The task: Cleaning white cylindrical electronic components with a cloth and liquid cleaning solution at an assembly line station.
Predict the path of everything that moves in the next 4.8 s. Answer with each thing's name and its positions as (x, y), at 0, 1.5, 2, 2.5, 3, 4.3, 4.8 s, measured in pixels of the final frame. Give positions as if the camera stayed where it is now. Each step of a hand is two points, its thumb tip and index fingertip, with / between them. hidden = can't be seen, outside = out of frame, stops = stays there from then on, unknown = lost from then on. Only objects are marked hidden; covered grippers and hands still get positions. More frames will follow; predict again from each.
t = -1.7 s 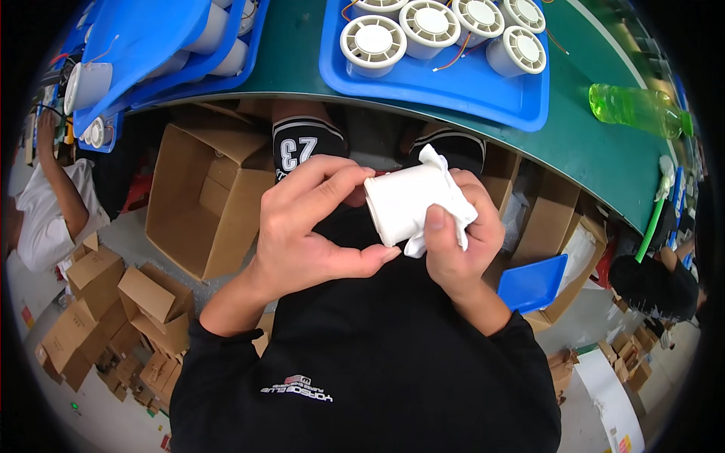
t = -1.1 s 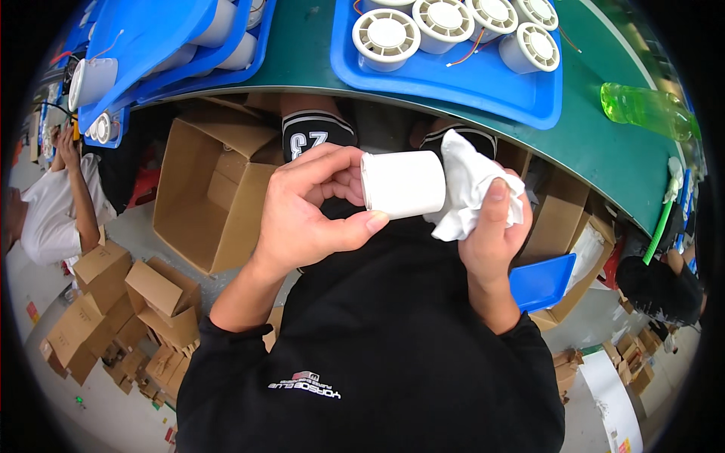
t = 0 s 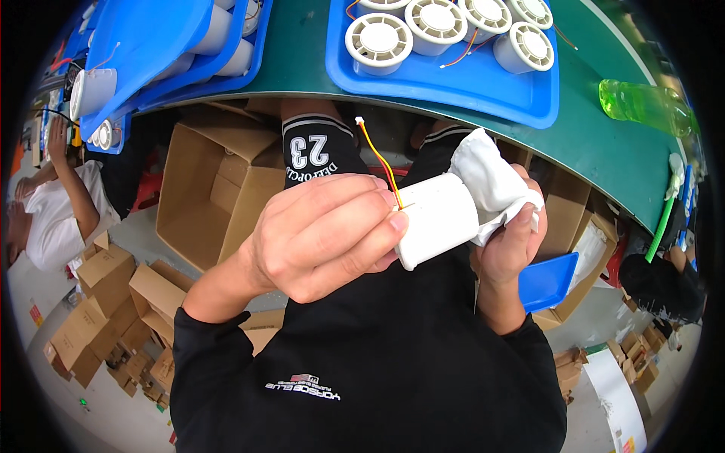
white cleaning cloth: (494, 183) (537, 190) (517, 172) (458, 66) (432, 165) (424, 266) (458, 245)
white cylindrical component with wire: hidden (98, 32) hidden (402, 42) (415, 174) (403, 267) (416, 194)
right hand: (526, 211)/(497, 177) (577, 208)/(554, 174) (572, 203)/(534, 148) (441, 185)/(452, 76) (441, 193)/(442, 151) (428, 300)/(394, 277) (531, 210)/(412, 208)

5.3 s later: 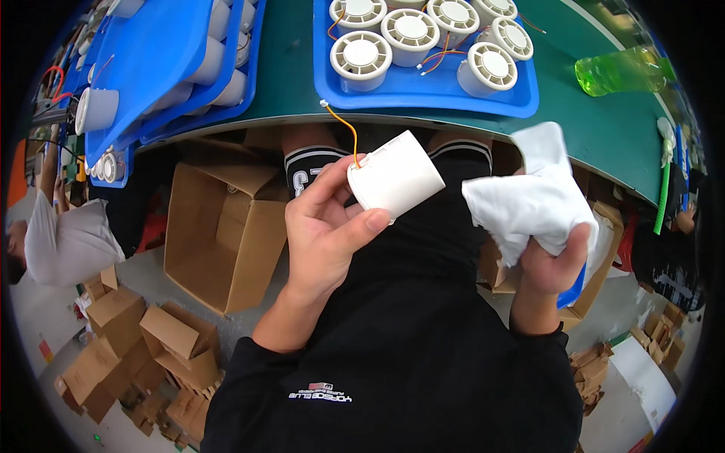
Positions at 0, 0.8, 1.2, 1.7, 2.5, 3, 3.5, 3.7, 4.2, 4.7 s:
white cleaning cloth: (532, 198) (425, 199) (477, 160) (440, 181) (429, 190) (426, 144) (409, 183) (408, 175) (495, 130) (547, 180)
white cylindrical component with wire: (395, 176) (389, 179) (368, 157) (366, 153) (348, 135) (357, 146) (359, 145) (358, 151) (425, 175) (478, 127)
left hand: (388, 216)/(365, 153) (399, 225)/(361, 159) (325, 180)/(356, 144) (307, 166)/(358, 142) (282, 153)/(343, 130) (292, 158)/(360, 144) (297, 155)/(372, 144) (294, 161)/(371, 149) (410, 217)/(387, 148) (432, 149)/(474, 158)
right hand: (590, 223)/(547, 172) (422, 239)/(414, 213) (479, 177)/(475, 146) (446, 211)/(436, 170) (428, 227)/(420, 194) (431, 168)/(423, 128) (417, 215)/(405, 189) (414, 205)/(400, 180) (508, 143)/(502, 114) (557, 192)/(555, 173)

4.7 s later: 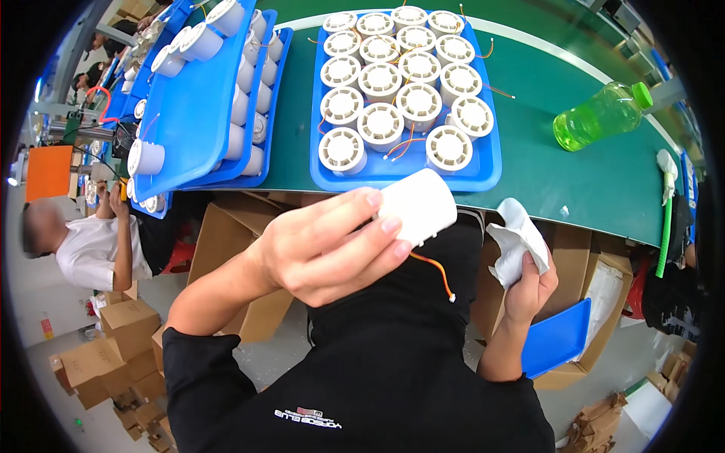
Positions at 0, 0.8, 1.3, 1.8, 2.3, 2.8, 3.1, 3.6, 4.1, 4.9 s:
white cleaning cloth: (517, 241) (512, 244) (506, 255) (394, 275) (314, 192) (323, 200) (329, 216) (309, 234) (307, 247) (330, 257)
white cylindrical component with wire: (417, 207) (390, 165) (408, 152) (408, 151) (408, 151) (432, 167) (438, 180) (441, 180) (447, 185) (475, 167)
blue plastic tray full of white components: (404, 97) (404, 97) (404, 97) (404, 97) (404, 97) (404, 97) (404, 97) (405, 114) (399, 115) (404, 88)
left hand: (377, 227)/(395, 236) (383, 177)/(411, 138) (407, 186)/(426, 133) (389, 291)/(390, 270) (310, 210)/(313, 189) (316, 206)/(326, 184) (319, 226)/(332, 201) (303, 242)/(308, 220) (309, 246)/(314, 228) (326, 247)/(340, 242)
right hand: (526, 252)/(525, 234) (518, 257)/(516, 236) (515, 273)/(510, 255) (404, 320)/(402, 273) (504, 172)/(513, 166) (497, 180)/(503, 182) (465, 213)/(463, 206) (425, 205)/(422, 180) (430, 214)/(430, 178) (463, 204)/(455, 156)

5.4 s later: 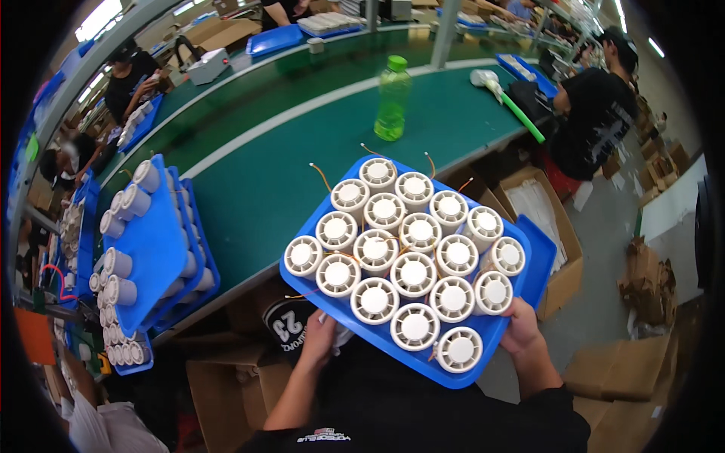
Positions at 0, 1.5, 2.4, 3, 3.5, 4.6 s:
white cleaning cloth: (338, 333) (378, 273) (330, 277) (333, 270) (343, 268) (348, 275)
white cylindrical component with wire: (120, 291) (120, 291) (124, 302) (313, 264) (336, 259) (350, 303)
blue plastic tray full of white components: (406, 266) (457, 104) stops
left hand: (338, 307)/(345, 303) (378, 269)/(373, 262) (123, 301)/(112, 293) (319, 276)/(299, 241) (343, 281)/(321, 240) (360, 331)/(340, 299)
right hand: (499, 303)/(477, 281) (492, 130)/(496, 141) (344, 270)/(337, 257) (344, 260)/(321, 242) (351, 275)/(328, 247) (329, 257)/(322, 257)

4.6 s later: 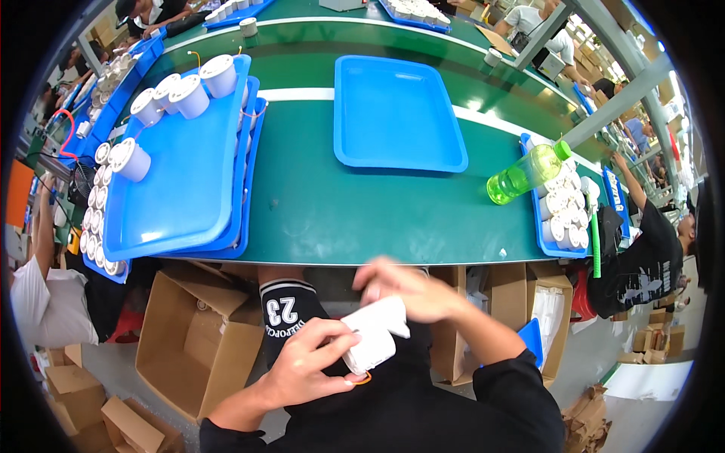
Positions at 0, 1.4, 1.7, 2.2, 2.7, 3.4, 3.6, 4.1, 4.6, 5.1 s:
white cleaning cloth: (383, 319) (376, 328) (380, 298) (376, 289) (373, 287) (373, 279) (383, 281) (402, 282) (404, 295) (401, 296)
white cylindrical component with wire: (367, 345) (350, 292) (350, 290) (346, 283) (347, 298) (352, 285) (363, 294) (373, 302) (378, 315) (381, 312)
left hand: (359, 375)/(363, 342) (345, 322)/(330, 274) (360, 320)/(334, 277) (356, 313)/(323, 276) (353, 328)/(332, 278) (353, 310)/(337, 270) (367, 321)/(345, 279) (365, 318)/(365, 282) (375, 325)/(369, 287) (380, 337)/(366, 297)
right hand: (373, 286)/(364, 279) (374, 330)/(374, 313) (368, 310)/(399, 289) (364, 306)/(372, 288) (364, 327)/(379, 257) (355, 307)/(380, 256) (361, 301)/(385, 264) (372, 310)/(409, 259) (389, 301)/(401, 272) (406, 266)/(394, 270)

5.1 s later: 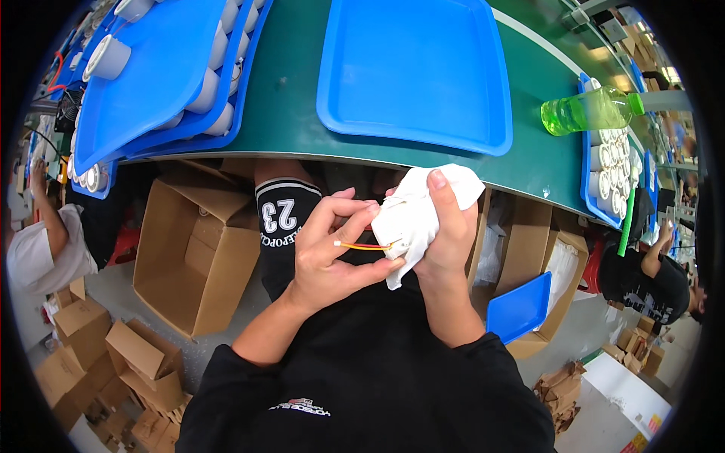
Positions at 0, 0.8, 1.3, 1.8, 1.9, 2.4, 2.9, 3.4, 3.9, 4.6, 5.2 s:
white cleaning cloth: (428, 210) (427, 231) (403, 210) (468, 240) (483, 233) (468, 223) (399, 228) (470, 182) (514, 193) (524, 162) (516, 191)
white cylindrical component with wire: (399, 226) (402, 253) (381, 222) (347, 197) (338, 194) (331, 183) (333, 188) (413, 200) (465, 184) (385, 1) outside
left hand: (392, 259)/(383, 205) (391, 285)/(382, 224) (379, 253)/(357, 211) (342, 225)/(322, 187) (314, 213)/(320, 183) (279, 197)/(332, 188) (282, 197)/(345, 186) (376, 229)/(396, 218) (433, 216)/(478, 221) (372, 11)/outside outside
right hand: (441, 171)/(422, 175) (488, 212)/(423, 213) (449, 193)/(394, 184) (531, 201)/(478, 180) (544, 201)/(502, 186) (516, 212)/(489, 181) (395, 243)/(392, 215) (489, 170)/(494, 138) (522, 189)/(536, 176) (522, 161)/(536, 151) (521, 185)/(528, 175)

